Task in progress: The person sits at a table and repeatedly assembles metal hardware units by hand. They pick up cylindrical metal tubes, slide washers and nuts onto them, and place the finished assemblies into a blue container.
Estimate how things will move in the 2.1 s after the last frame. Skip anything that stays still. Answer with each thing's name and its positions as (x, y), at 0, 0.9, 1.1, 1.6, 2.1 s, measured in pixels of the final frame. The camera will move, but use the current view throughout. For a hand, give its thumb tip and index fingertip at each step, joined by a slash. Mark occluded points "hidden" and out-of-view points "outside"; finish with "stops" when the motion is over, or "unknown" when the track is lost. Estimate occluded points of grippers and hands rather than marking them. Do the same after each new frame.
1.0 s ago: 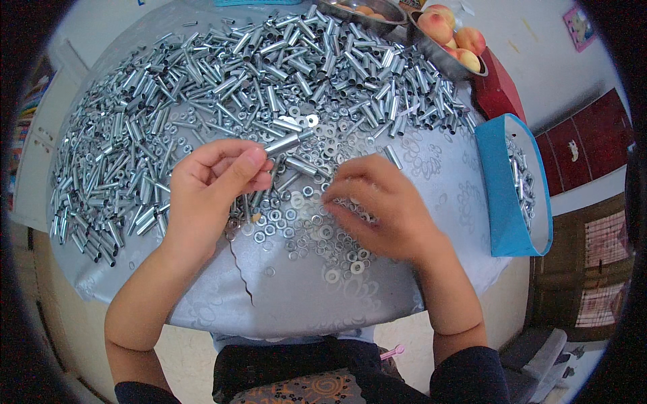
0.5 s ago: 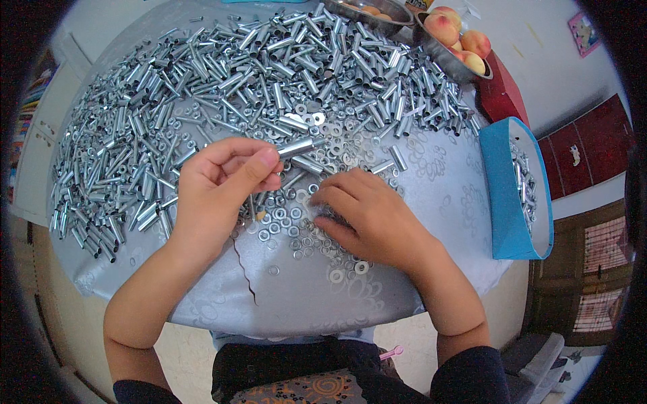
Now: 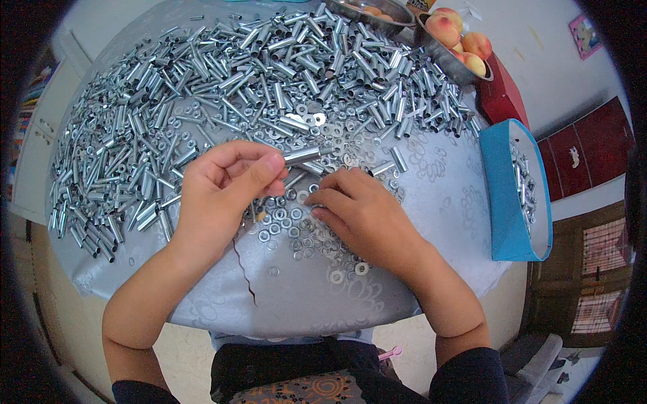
metal sleeve with threaded bolt: (304, 156) (304, 155) (308, 156) (307, 157) (316, 177)
left hand: (271, 160)/(277, 156) (271, 160)/(276, 155) (274, 162)/(279, 157) (275, 162)/(279, 158) (287, 180)/(289, 173)
right hand: (323, 214)/(318, 203) (325, 212)/(314, 190) (316, 210)/(308, 190) (328, 200)/(321, 189) (350, 173)/(345, 164)

